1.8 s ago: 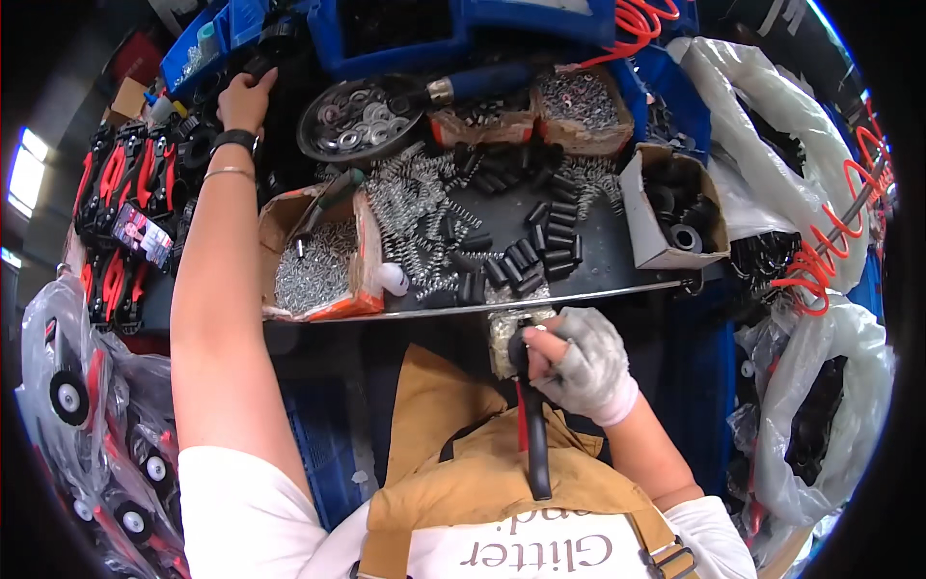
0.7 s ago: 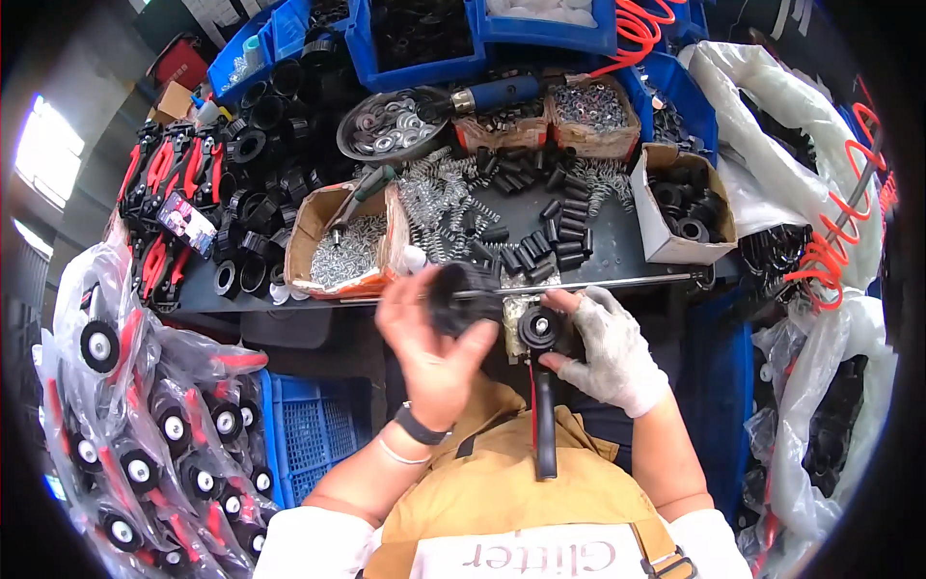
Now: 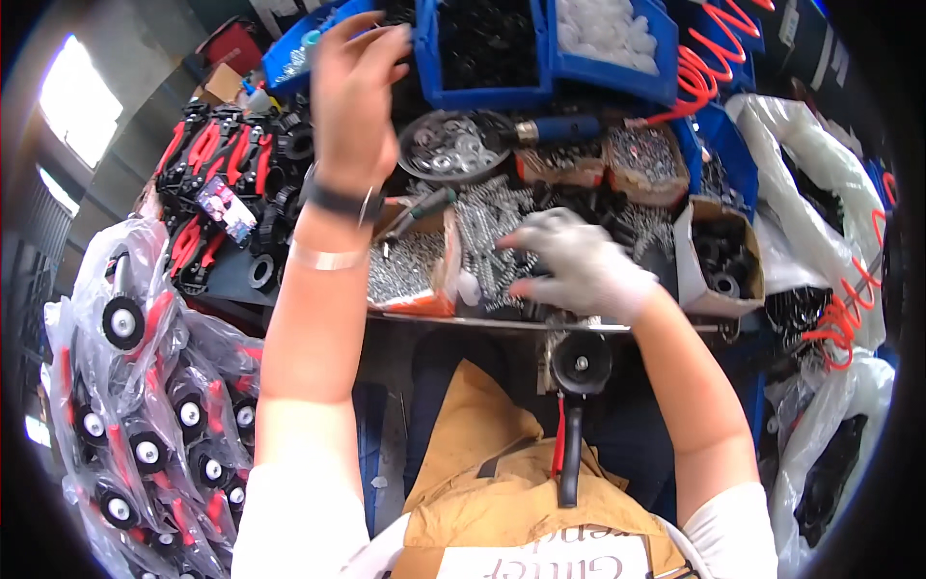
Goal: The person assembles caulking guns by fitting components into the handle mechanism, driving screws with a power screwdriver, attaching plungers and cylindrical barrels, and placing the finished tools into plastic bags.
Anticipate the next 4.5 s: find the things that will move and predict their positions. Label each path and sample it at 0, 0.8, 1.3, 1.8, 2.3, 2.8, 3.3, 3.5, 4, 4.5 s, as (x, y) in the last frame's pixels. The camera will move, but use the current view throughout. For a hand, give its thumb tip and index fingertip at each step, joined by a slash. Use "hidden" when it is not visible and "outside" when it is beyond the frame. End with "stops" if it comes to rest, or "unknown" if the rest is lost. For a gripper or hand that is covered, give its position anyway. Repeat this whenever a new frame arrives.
black ribbed barrel cap: (582, 362) (582, 362) (582, 362) (582, 362) (582, 362) (582, 362) (582, 362) (582, 362) (582, 362) (603, 355)
black threaded plug: hidden hidden (563, 368) (576, 392) (575, 389) (572, 382) (548, 376) (513, 380) hidden hidden
small white glue bottle: (469, 287) (628, 271) (627, 338) (634, 372) (634, 370) (630, 375) (550, 271) (470, 286) stops
blue pneumatic ratchet wrench: (557, 130) (557, 130) (557, 130) (557, 130) (557, 130) (557, 130) (557, 130) (557, 130) (557, 134) (599, 255)
left hand: (394, 33)/(382, 16) (477, 16)/(484, 22) (578, 396)/(566, 342) (571, 412)/(574, 374) (570, 411)/(564, 364) (573, 417)/(558, 353) (533, 381)/(545, 355) (492, 379)/(512, 360) (575, 387)/(603, 344) (601, 393)/(600, 350)
right hand: (522, 288)/(515, 248) (627, 286)/(621, 258) (631, 334)/(636, 309) (639, 370)/(632, 359) (643, 371)/(637, 363) (641, 376)/(635, 367) (544, 300)/(553, 262) (477, 305)/(472, 271) (529, 147)/(535, 116) (622, 266)/(617, 226)

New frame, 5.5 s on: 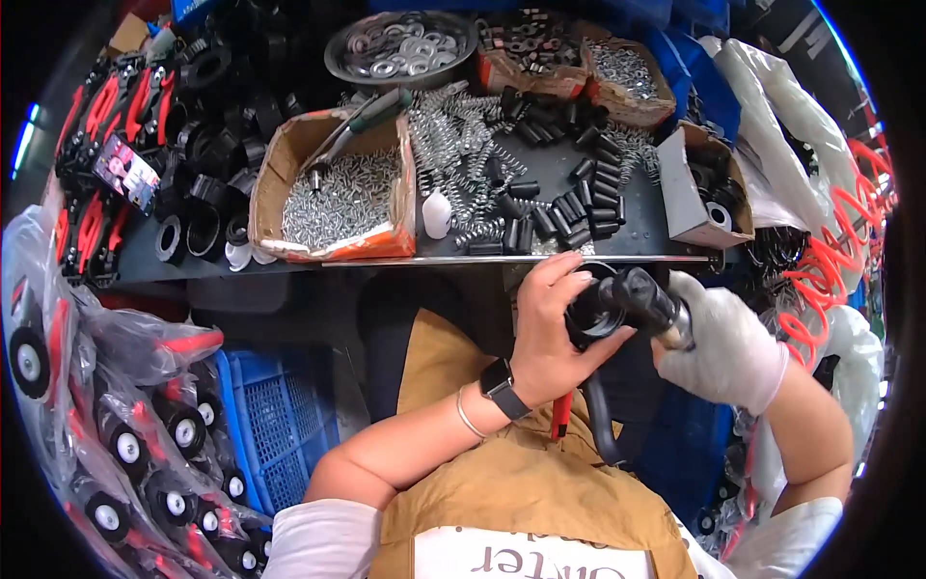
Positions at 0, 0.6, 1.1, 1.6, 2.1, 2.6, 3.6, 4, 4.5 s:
black and red caulking gun handle: (590, 388) (590, 388) (550, 403) (597, 388) (575, 402) (570, 395) (574, 396) (590, 389) (569, 387)
black ribbed barrel cap: (593, 308) (589, 298) (590, 315) (590, 307) (594, 305) (593, 302) (613, 306) (633, 308) (609, 303)
blue pneumatic ratchet wrench: (668, 318) (684, 310) (691, 305) (668, 349) (678, 315) (706, 342) (534, 12) stops
left hand: (616, 327)/(582, 270) (625, 335)/(585, 276) (615, 366)/(605, 266) (624, 330)/(582, 284) (614, 337)/(593, 274) (607, 334)/(574, 243) (630, 321)/(630, 265) (633, 317)/(625, 291) (611, 319)/(606, 284)
right hand: (662, 354)/(672, 304) (675, 341)/(677, 304) (690, 332)/(676, 297) (635, 381)/(670, 316) (673, 343)/(670, 302) (708, 328)/(720, 302) (587, 341)/(587, 335) (520, 317)/(519, 310) (630, 101)/(630, 97)

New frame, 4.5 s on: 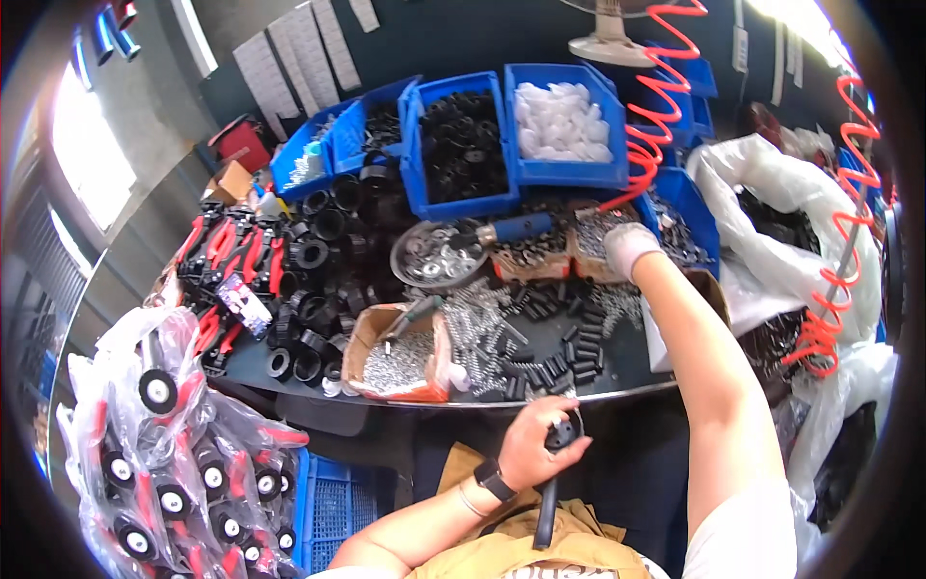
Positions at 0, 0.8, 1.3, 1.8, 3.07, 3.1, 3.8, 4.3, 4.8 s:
black ribbed barrel cap: (563, 428) (548, 429) (548, 429) (548, 429) (548, 429) (548, 429) (547, 441) (545, 437) (560, 443)
white plastic plunger disc: hidden hidden (389, 129) hidden (513, 405) (515, 411) (557, 425) stops
left hand: (585, 441)/(567, 416) (606, 155)/(607, 146) (383, 129)/(375, 112) (433, 273)/(423, 261) (548, 414)/(533, 408) (546, 413)/(532, 401) (576, 456)/(555, 399) (575, 447)/(560, 403) (561, 438)/(544, 380)
right hand: (614, 259)/(618, 253) (564, 438)/(568, 428) (544, 436)/(562, 409) (573, 437)/(578, 411) (607, 245)/(617, 242) (617, 243)/(627, 241) (588, 276)/(588, 268) (580, 437)/(563, 421) (570, 469)/(564, 410)

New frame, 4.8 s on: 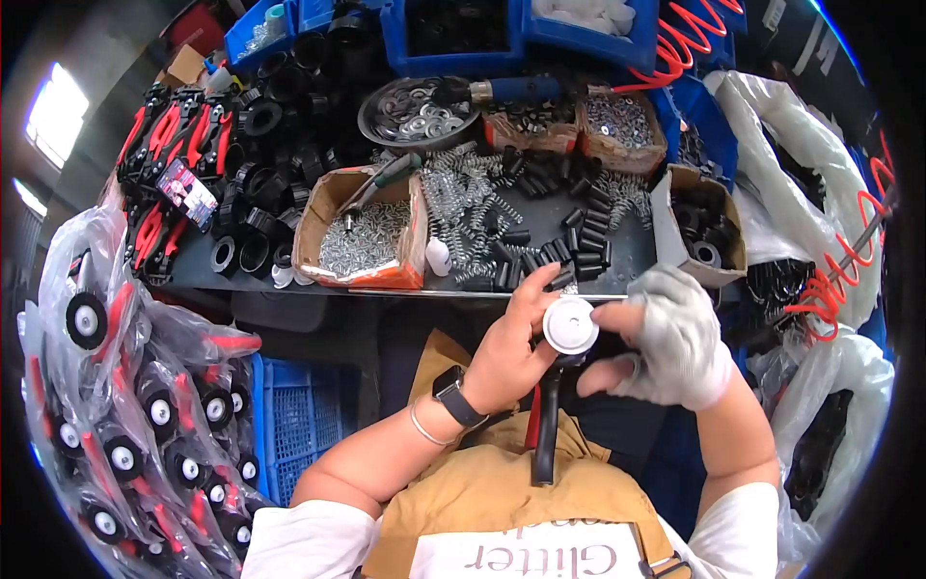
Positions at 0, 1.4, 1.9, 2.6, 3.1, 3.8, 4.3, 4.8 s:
black and red caulking gun handle: (548, 398) (511, 240) (539, 164) (550, 268) (568, 293) (661, 363) (658, 329) (697, 333)
black ribbed barrel cap: (567, 347) (464, 124) (514, 55) (483, 230) (518, 265) (675, 315) (624, 304) (679, 309)
hooked steel plunger rod: hidden (603, 344) (638, 285) (367, 208) (388, 219) (600, 221) (664, 266) (681, 243)
white plastic plunger disc: (570, 324) (370, 9) outside hidden hidden outside outside outside
small metal nut: (573, 321) hidden hidden hidden hidden outside hidden hidden
black plastic handle cover: hidden hidden hidden hidden hidden (737, 354) (616, 332) (655, 330)
left hand: (564, 341)/(552, 265) (408, 235)/(423, 173) (563, 256)/(487, 197) (584, 317)/(583, 283) (589, 338)/(598, 328) (665, 389)/(644, 402) (611, 341)/(625, 282) (661, 380)/(677, 317)
right hand: (589, 385)/(598, 307) (617, 406)/(614, 406) (701, 413)/(656, 422) (752, 159)/(749, 160) (790, 163)/(790, 148) (720, 359)/(750, 325) (812, 418)/(822, 412) (837, 431)/(844, 428)

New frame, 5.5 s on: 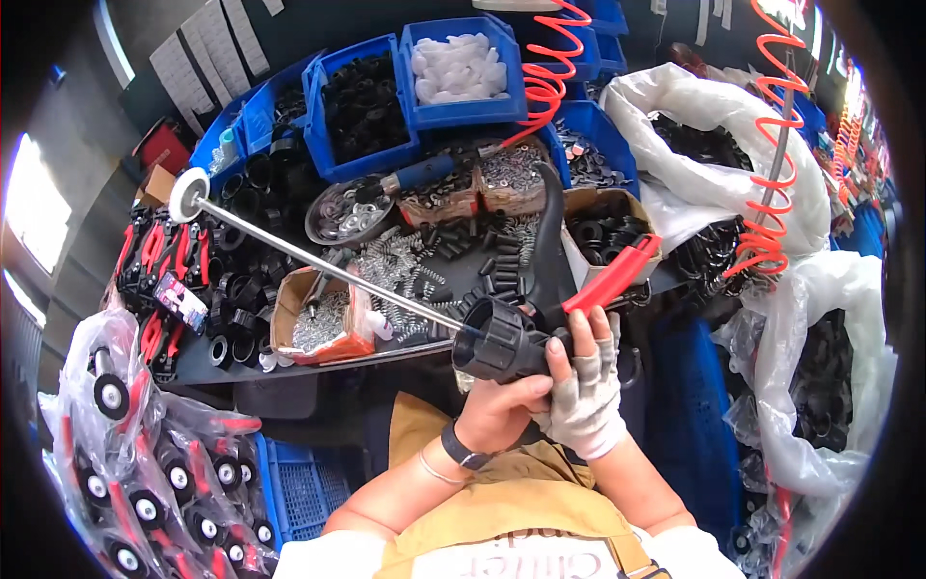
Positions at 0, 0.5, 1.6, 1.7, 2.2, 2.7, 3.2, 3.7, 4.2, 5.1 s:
black and red caulking gun handle: (557, 330) (473, 364) (451, 357) (451, 357) (451, 357) (451, 357) (451, 357) (477, 354) stops
black ribbed barrel cap: (492, 340) (442, 313) (421, 320) (421, 320) (421, 320) (421, 320) (421, 320) (444, 316) stops
hooked steel plunger rod: (391, 295) (425, 271) (382, 283) (382, 283) (382, 283) (382, 283) (382, 283) (417, 279) (428, 275) (428, 275)
white plastic plunger disc: (190, 195) (395, 156) stops
black plastic handle cover: (550, 347) (469, 362) (443, 361) (443, 361) (443, 361) (443, 361) (443, 361) (472, 359) stops
black pneumatic screwdriver: hidden hidden (700, 380) (703, 362) (611, 386) (464, 426) (487, 415) (435, 319) (490, 334) (478, 436)
small silver screws: hidden hidden (281, 270) (285, 271) (347, 329) (448, 409) (454, 423) (426, 403) (408, 389) (458, 418)
left hand: (537, 384)/(542, 339) (459, 328)/(479, 354) (287, 271)/(296, 271) (278, 269)/(280, 263) (355, 320)/(367, 334) (425, 394)/(448, 411) (432, 400)/(468, 425) (471, 377)/(468, 387) (399, 370)/(405, 358) (438, 404)/(458, 416)
right hand: (524, 391)/(547, 344) (639, 357)/(645, 331) (671, 401)/(684, 365) (670, 387)/(685, 340) (626, 420)/(669, 255) (438, 474)/(519, 351) (480, 463)/(521, 330) (422, 340)/(431, 236) (487, 357)/(515, 238) (452, 483)/(539, 372)

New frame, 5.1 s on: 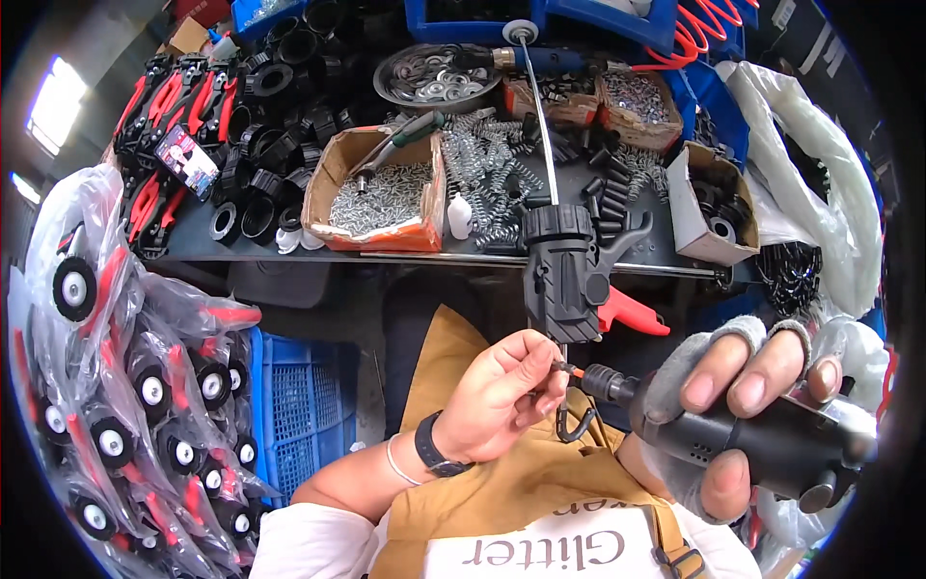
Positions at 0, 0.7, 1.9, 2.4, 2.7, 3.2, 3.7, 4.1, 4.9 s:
black and red caulking gun handle: (572, 289) (572, 289) (572, 289) (578, 285) (575, 287) (568, 293) (584, 289) (606, 306) (775, 394)
black ribbed barrel cap: (557, 227) (557, 227) (557, 227) (560, 229) (561, 226) (553, 232) (569, 231) (579, 238) (809, 357)
hooked steel plunger rod: (551, 174) (551, 174) (551, 174) (554, 178) (554, 180) (544, 177) (562, 172) (557, 94) (823, 316)
white plastic plunger disc: (519, 32) (519, 32) (519, 32) (525, 33) (525, 32) (508, 23) (534, 29) outside hidden
black plastic handle cover: (564, 289) (564, 289) (564, 289) (572, 290) (572, 290) (563, 295) (579, 291) (644, 327) (761, 402)
black pneumatic screwdriver: (745, 434) (760, 214) (771, 529) (762, 414) (741, 365) (746, 353) (747, 305) (752, 332) (757, 405)
small silver screws: (558, 366) (509, 318) (612, 392) hidden hidden hidden hidden hidden hidden
left hand: (539, 343)/(557, 363) (507, 278)/(516, 269) (606, 369)/(611, 399) (543, 287)/(513, 322) (557, 279)/(538, 324) (398, 156)/(384, 164) (575, 279)/(527, 208) (552, 295)/(560, 268) (754, 365)/(805, 381)
right hand: (694, 497)/(830, 366) (719, 228)/(762, 143) (755, 524)/(838, 415) (680, 424)/(780, 304) (650, 413)/(736, 294) (725, 347)/(741, 340) (732, 310)/(751, 312) (688, 577)/(672, 577) outside

